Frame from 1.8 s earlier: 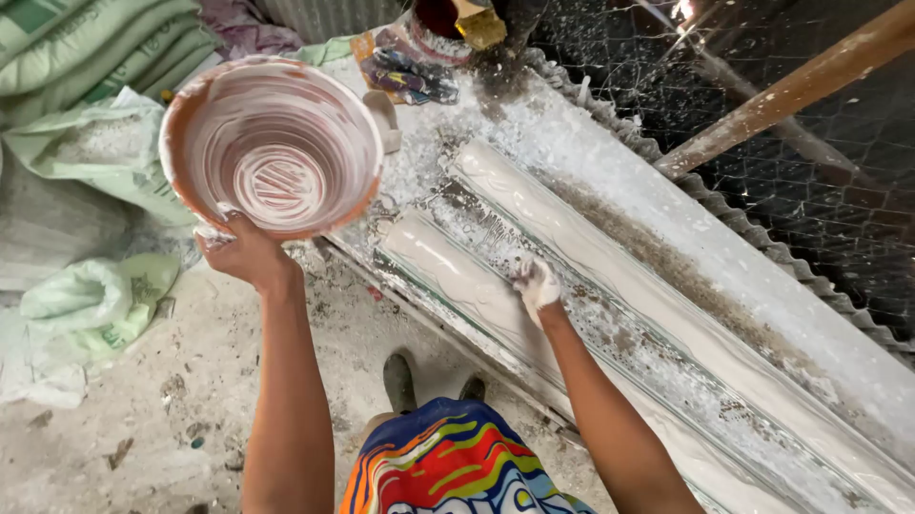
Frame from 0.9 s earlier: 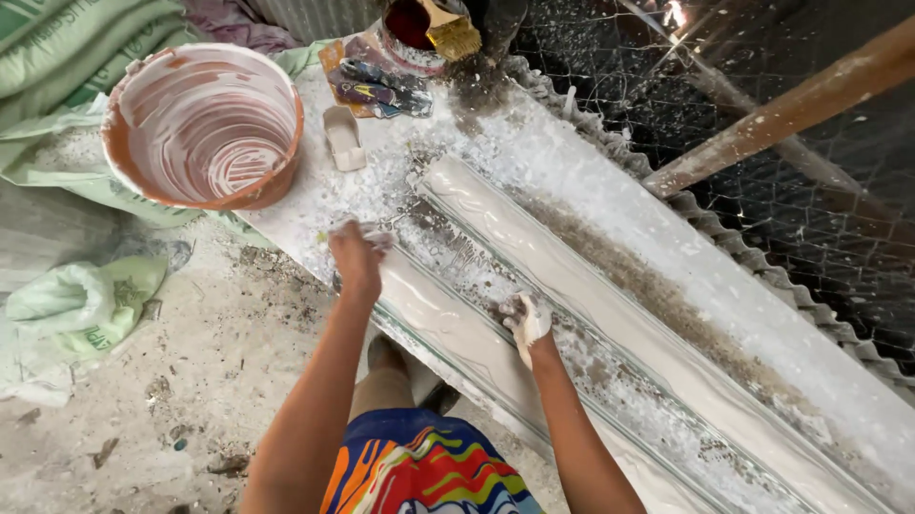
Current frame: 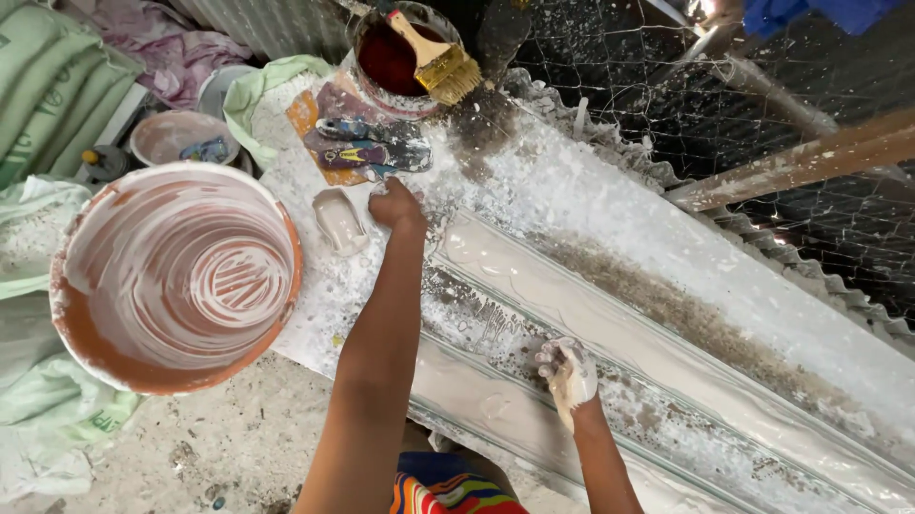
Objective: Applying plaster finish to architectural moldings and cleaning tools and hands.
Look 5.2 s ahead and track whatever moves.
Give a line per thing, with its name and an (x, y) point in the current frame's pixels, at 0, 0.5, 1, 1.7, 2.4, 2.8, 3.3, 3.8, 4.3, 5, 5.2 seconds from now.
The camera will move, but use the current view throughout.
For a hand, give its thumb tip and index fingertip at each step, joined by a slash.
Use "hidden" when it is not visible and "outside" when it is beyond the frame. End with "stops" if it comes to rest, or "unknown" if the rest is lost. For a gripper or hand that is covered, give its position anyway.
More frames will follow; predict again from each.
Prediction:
blue profile scraper: (377, 174) (373, 165) (376, 184) (501, 392) (404, 427) (412, 391) (331, 388) (324, 386) (213, 511) (328, 401) (354, 380)
left hand: (388, 178)/(390, 187) (385, 163)/(379, 168) (391, 198)/(378, 194) (459, 432)/(452, 420) (416, 491)/(401, 472) (319, 466)/(319, 452) (344, 416)/(348, 407) (332, 412)/(333, 405) outside (326, 438)/(327, 426) (358, 411)/(356, 403)
right hand: (564, 345)/(560, 346) (561, 349)/(557, 347) (553, 337)/(549, 337) (552, 366)/(539, 346) (452, 399)/(446, 390) (458, 374)/(454, 367) (442, 366)/(435, 354) (464, 380)/(456, 371) (461, 370)/(454, 360) (444, 403)/(445, 374) (430, 390)/(433, 357)

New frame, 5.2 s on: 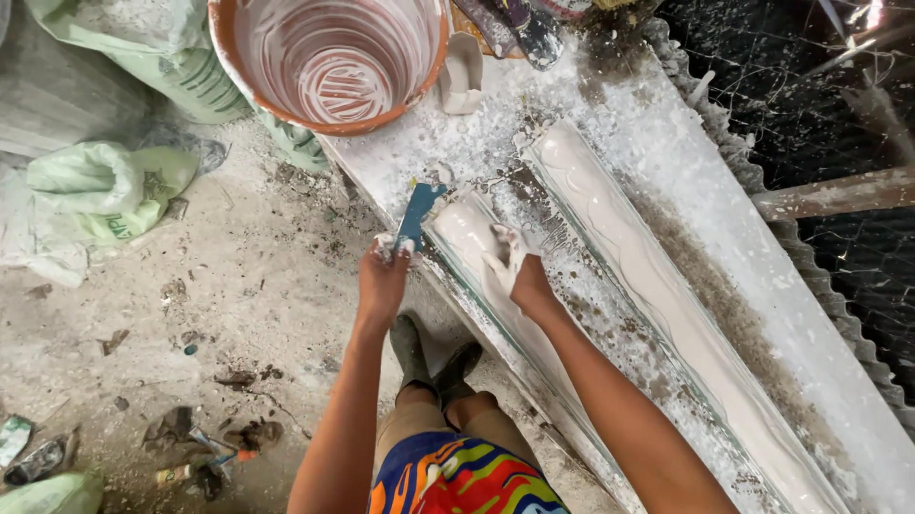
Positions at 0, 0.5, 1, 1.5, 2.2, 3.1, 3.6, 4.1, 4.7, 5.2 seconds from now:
blue profile scraper: (416, 214) (438, 203) (451, 206) (457, 215) (457, 209) (496, 259) (570, 353) (667, 473) outside outside
left hand: (408, 246)/(407, 239) (426, 236)/(421, 231) (435, 243)/(432, 237) (435, 247)/(435, 233) (438, 244)/(432, 235) (482, 296)/(475, 281) (556, 385)/(550, 364) (655, 499)/(646, 479) outside outside
right hand: (482, 254)/(494, 227) (457, 213)/(464, 193) (474, 204)/(487, 182) (453, 225)/(471, 183) (451, 219)/(477, 169) (485, 281)/(516, 227) (563, 380)/(594, 323) (666, 498)/(691, 442) outside outside

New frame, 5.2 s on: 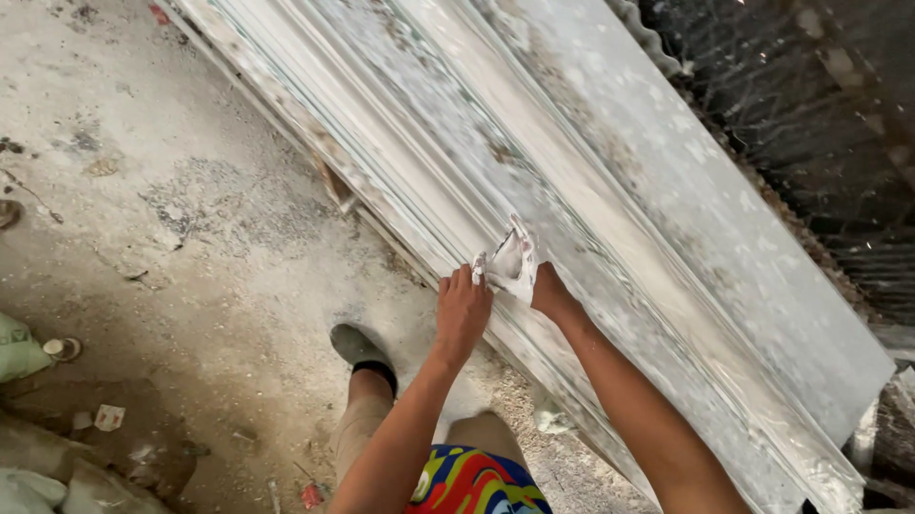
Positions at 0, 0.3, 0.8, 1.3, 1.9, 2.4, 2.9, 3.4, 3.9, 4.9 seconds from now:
blue profile scraper: (497, 250) (587, 345) (720, 495) outside outside outside outside (301, 464) outside outside
left hand: (486, 289)/(481, 272) (577, 380)/(574, 361) outside/(700, 513) outside outside outside outside (338, 499)/(315, 472) (50, 288)/(25, 277) outside
right hand: (491, 281)/(514, 228) (593, 377)/(615, 323) outside/(745, 474) outside outside outside outside (606, 305)/(597, 304) (444, 132)/(433, 126) outside

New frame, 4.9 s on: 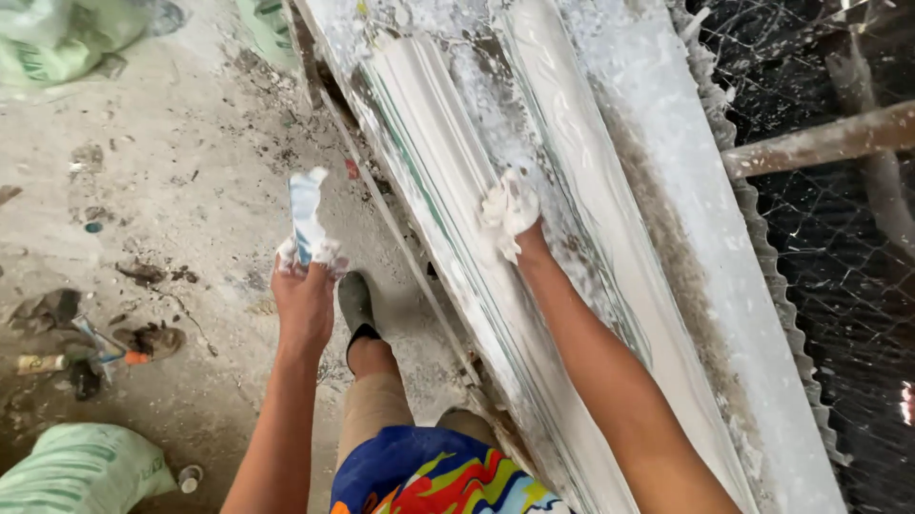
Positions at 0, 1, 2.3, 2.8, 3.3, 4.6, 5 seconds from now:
blue profile scraper: (305, 216) (365, 8) (403, 17) (424, 64) (470, 156) outside outside
left hand: (324, 247)/(311, 232) (362, 48)/(364, 38) (374, 65)/(370, 54) (401, 106)/(395, 82) (443, 196)/(441, 179) outside outside
right hand: (511, 175)/(506, 192) outside/(465, 22) (389, 11)/outside (410, 74)/(440, 23) (458, 174)/(493, 129) outside/(672, 511) outside

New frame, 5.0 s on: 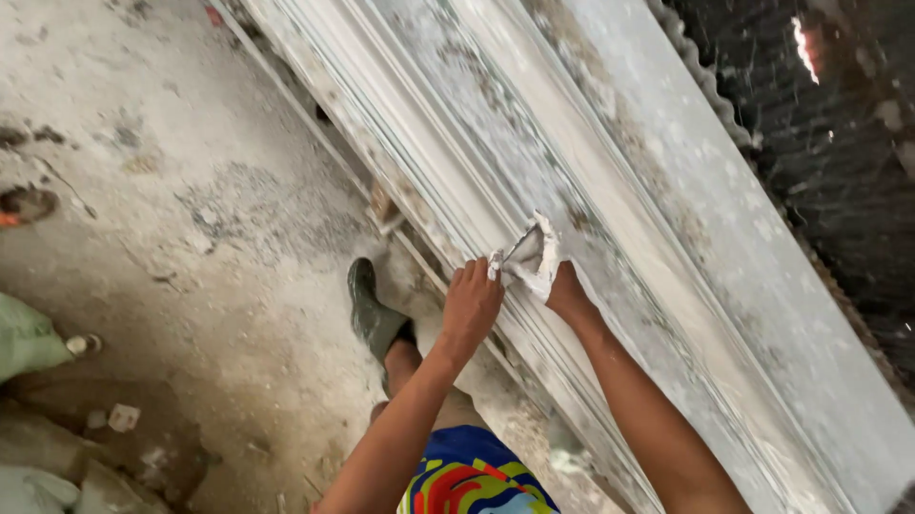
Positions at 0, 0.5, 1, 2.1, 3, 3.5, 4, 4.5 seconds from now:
blue profile scraper: (516, 246) (632, 407) outside outside outside outside (256, 388) outside
left hand: (496, 284)/(494, 268) (612, 442)/(611, 428) outside outside outside outside (281, 434)/(266, 405) (55, 21)/(51, 6)
right hand: (511, 265)/(538, 216) (625, 428)/(643, 387) outside outside outside (718, 461)/(726, 478) (581, 270)/(583, 277) outside

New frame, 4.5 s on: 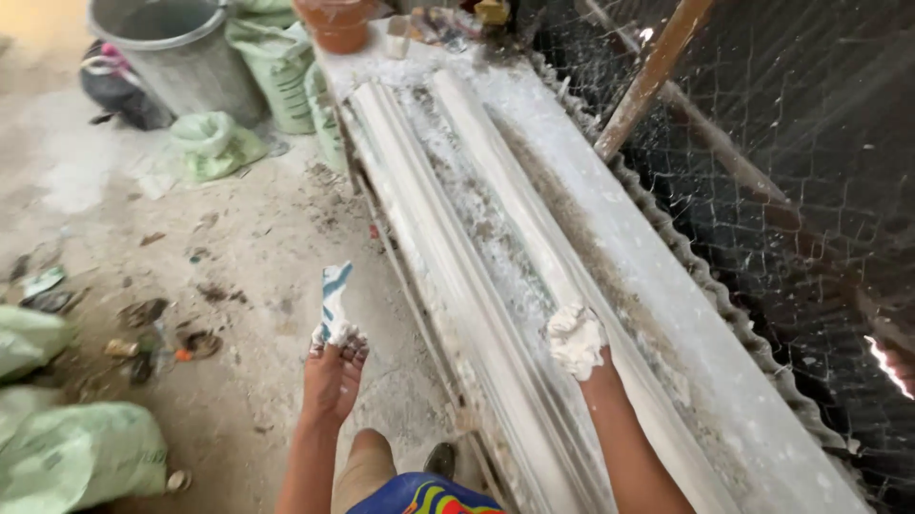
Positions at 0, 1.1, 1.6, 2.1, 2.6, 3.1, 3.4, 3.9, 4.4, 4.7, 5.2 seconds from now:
blue profile scraper: (333, 298) (396, 39) (415, 46) (430, 66) (434, 66) (442, 65) (441, 68) (440, 63) (447, 71) (459, 88) (497, 150)
left hand: (337, 336)/(338, 326) (393, 55)/(392, 51) (407, 56)/(409, 58) (418, 74)/(415, 75) (422, 74)/(423, 77) (425, 79)/(425, 85) (425, 82)/(425, 81) (426, 84)/(428, 84) (435, 88)/(435, 87) (446, 103)/(444, 104) (483, 169)/(487, 159)
right hand: (583, 303)/(584, 315) (483, 82)/(476, 85) (469, 42)/(459, 42) (429, 55)/(436, 53) (440, 59)/(452, 60) (441, 59)/(457, 54) (437, 74)/(448, 57) (431, 60)/(450, 48) (440, 70)/(457, 54) (450, 90)/(471, 74) (488, 157)/(514, 131)

